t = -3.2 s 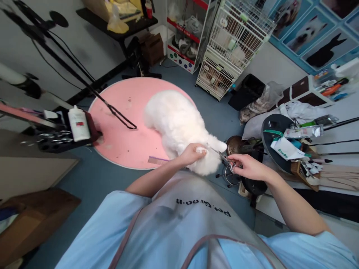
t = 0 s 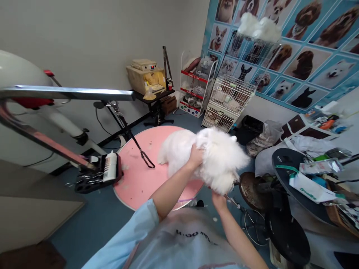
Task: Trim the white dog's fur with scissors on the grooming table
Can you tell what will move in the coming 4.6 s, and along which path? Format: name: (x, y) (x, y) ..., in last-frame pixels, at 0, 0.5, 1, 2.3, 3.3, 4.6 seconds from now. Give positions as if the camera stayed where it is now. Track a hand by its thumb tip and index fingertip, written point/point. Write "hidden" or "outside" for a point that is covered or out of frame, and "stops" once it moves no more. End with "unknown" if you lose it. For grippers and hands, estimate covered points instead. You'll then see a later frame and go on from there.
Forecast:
metal grooming scissors: (232, 201) (271, 207) (252, 166) (236, 174) (245, 175) (266, 172)
fluffy white dog: (201, 155) (200, 154) (198, 154) (196, 156) (205, 154) (209, 161)
left hand: (209, 146)/(204, 147) (226, 161)/(227, 159) (225, 174)/(225, 164) (224, 175)/(222, 176) (233, 173)/(227, 175) (246, 175)/(243, 176)
right hand: (213, 189)/(209, 187) (237, 192)/(234, 186) (234, 168)/(237, 175) (235, 183)/(235, 183) (258, 185)/(255, 180) (284, 182)/(279, 176)

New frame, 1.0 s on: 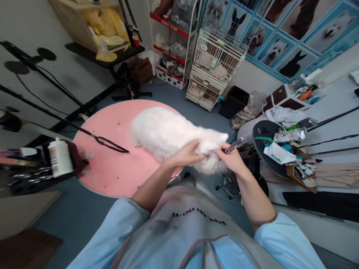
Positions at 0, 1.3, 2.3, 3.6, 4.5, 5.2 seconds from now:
metal grooming scissors: (233, 146) (217, 152) (226, 153) (245, 151) (244, 148) (244, 146)
fluffy white dog: (174, 136) (175, 137) (183, 136) (188, 143) stops
left hand: (204, 156)/(205, 145) (205, 155)/(203, 155) (213, 154)/(208, 156) (226, 155)/(223, 156) (226, 152)/(221, 153) (227, 151)/(221, 151)
right hand: (214, 150)/(217, 156) (216, 161)/(216, 161) (236, 162)/(234, 158) (260, 160)/(257, 155) (262, 156)/(258, 154) (261, 155)/(254, 153)

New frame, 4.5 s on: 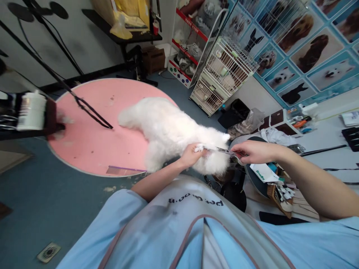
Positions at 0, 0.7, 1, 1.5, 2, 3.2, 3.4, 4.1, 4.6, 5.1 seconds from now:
metal grooming scissors: (229, 152) (229, 150) (231, 150) (230, 147) (230, 146) (226, 140) (228, 138) (226, 147) (227, 140) (216, 154)
left hand: (210, 152)/(206, 153) (211, 151)/(206, 151) (211, 149)/(206, 151) (210, 148)/(208, 150) (210, 150)/(209, 152) (210, 148)/(209, 149) (209, 147)/(209, 149) (210, 147)/(207, 149) (201, 141)/(201, 143) (198, 166)/(194, 159)
right hand: (244, 164)/(241, 161) (243, 162)/(238, 159) (244, 162)/(238, 158) (243, 160)/(237, 158) (242, 155)/(238, 154) (238, 150)/(230, 147) (238, 148)/(231, 146) (243, 156)/(236, 155) (236, 154)/(230, 149) (220, 164)/(220, 154)

